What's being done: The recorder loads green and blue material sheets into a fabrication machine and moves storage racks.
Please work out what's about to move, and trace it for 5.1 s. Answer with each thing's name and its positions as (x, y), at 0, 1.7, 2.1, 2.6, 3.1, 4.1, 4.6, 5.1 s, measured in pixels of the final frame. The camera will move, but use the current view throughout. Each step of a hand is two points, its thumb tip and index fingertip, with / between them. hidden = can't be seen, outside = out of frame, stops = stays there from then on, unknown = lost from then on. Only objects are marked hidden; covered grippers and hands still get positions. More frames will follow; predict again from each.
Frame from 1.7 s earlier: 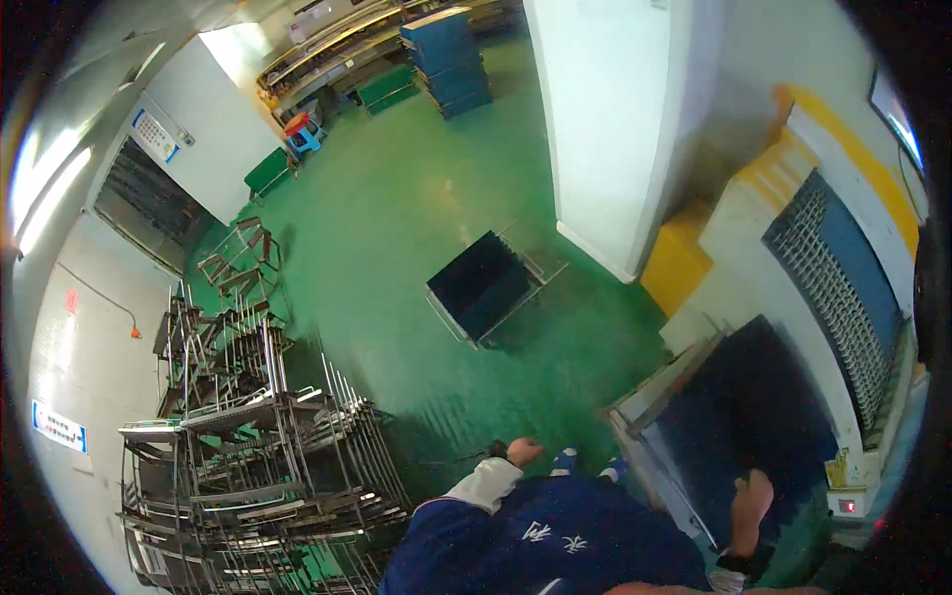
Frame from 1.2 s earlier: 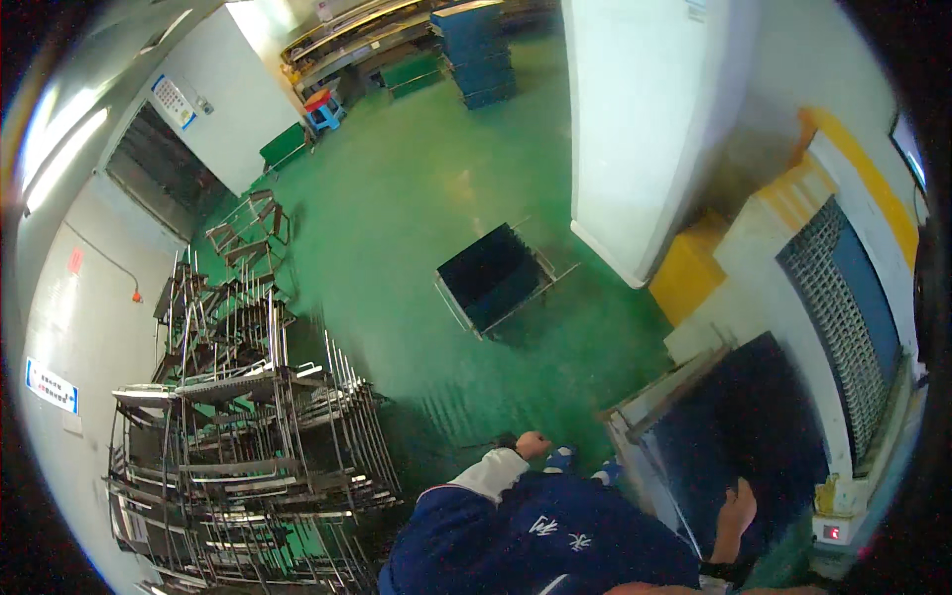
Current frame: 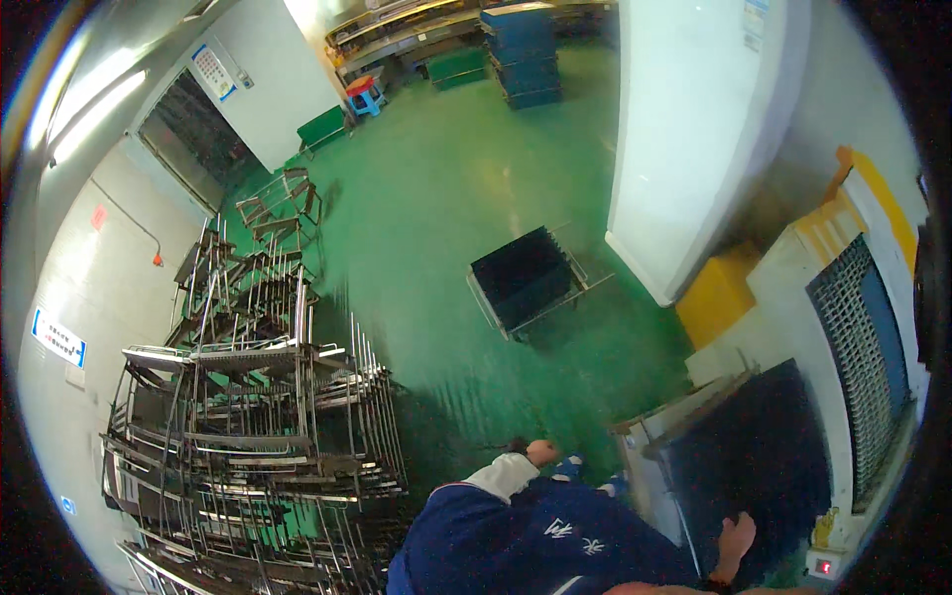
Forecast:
blue material sheet: (711, 483) (887, 441) (870, 426) (873, 391) (873, 380) (880, 353) stops
left hand: (562, 452)/(553, 454) (591, 448)/(585, 450) (593, 443)/(584, 447) (585, 445)/(580, 446) (585, 446)/(578, 445) (594, 450)/(589, 451) (585, 454)/(580, 455) (570, 457)/(563, 457)

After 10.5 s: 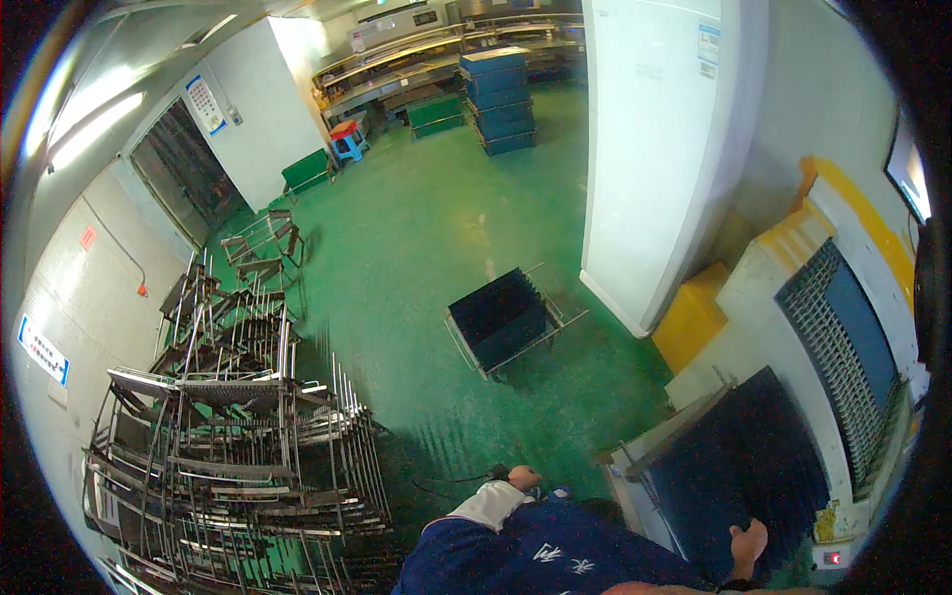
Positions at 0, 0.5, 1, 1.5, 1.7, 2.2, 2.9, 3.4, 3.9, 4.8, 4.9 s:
blue material sheet: (707, 485) (707, 485) (707, 485) (707, 485) (707, 485) (707, 485) (707, 485) (715, 487) (850, 471) (857, 389) (857, 389)
left hand: (541, 476)/(534, 480) (540, 475)/(531, 480) (539, 476)/(529, 479) (539, 475)/(531, 478) (540, 476)/(531, 479) (544, 479)/(534, 482) (545, 490)/(538, 493) (545, 480)/(543, 482) (561, 488)/(557, 487) stops
right hand: (734, 534)/(752, 525) (734, 533)/(750, 528) (733, 535)/(750, 525) (732, 535)/(750, 526) (733, 535)/(751, 525) (732, 534)/(749, 525) (726, 540)/(739, 533) (731, 514)/(740, 515) unknown

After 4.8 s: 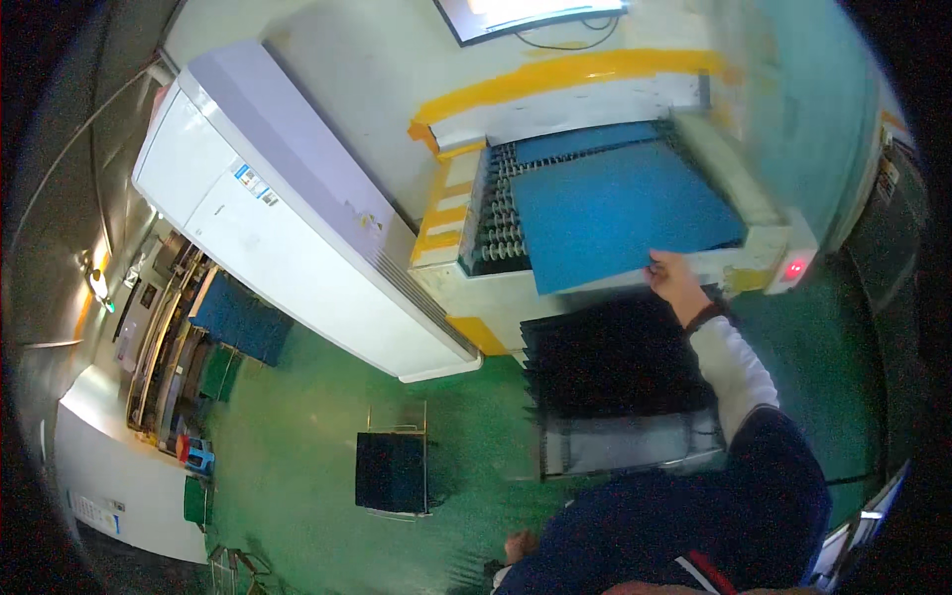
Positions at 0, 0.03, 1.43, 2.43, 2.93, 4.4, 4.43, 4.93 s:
blue material sheet: (622, 213) (622, 211) (607, 194) (564, 197) stops
left hand: (536, 531)/(528, 532) (535, 532)/(529, 533) (533, 520)/(534, 523) (536, 523)/(537, 523) (537, 521)/(539, 526) (536, 527)/(539, 533) (535, 527)/(538, 533) (517, 526)/(523, 532)
right hand: (653, 248)/(659, 255) (651, 248)/(657, 254) (625, 248)/(628, 233) (630, 277)/(630, 264) (603, 425)/(595, 411) (669, 411)/(670, 397) (670, 409)/(671, 395) (673, 405)/(678, 383)

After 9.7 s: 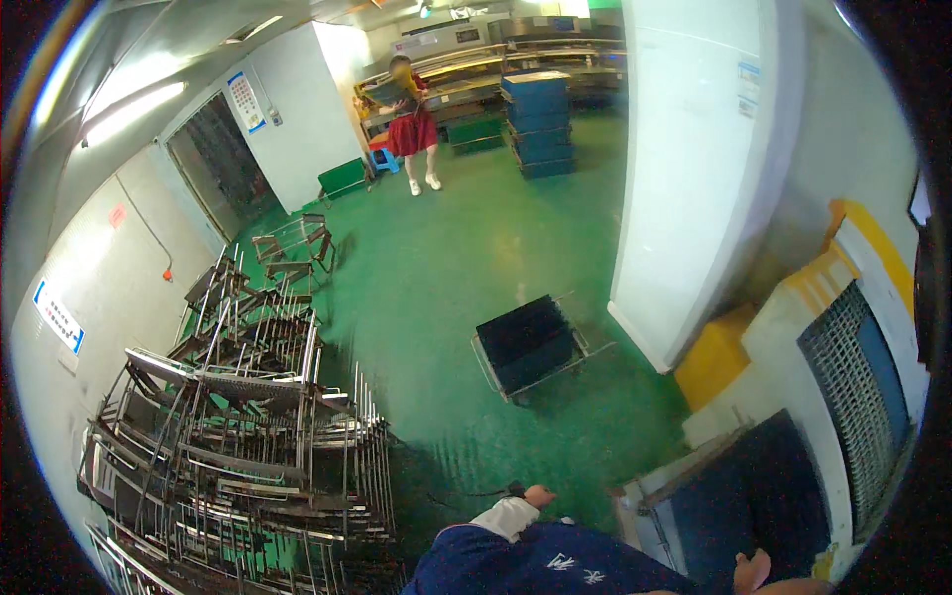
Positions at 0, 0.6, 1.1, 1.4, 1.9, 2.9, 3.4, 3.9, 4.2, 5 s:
blue material sheet: (712, 518) (712, 518) (712, 518) (712, 518) (729, 517) (874, 461) (864, 441) (871, 417) (870, 411) (875, 401)
left hand: (558, 496)/(545, 502) (552, 500)/(543, 505) (549, 504)/(542, 508) (541, 509)/(538, 514) (555, 510)/(552, 515) (590, 497)/(585, 499) (571, 507)/(563, 506) (558, 504)/(554, 504) (565, 501)/(559, 501) (559, 502)/(556, 494)

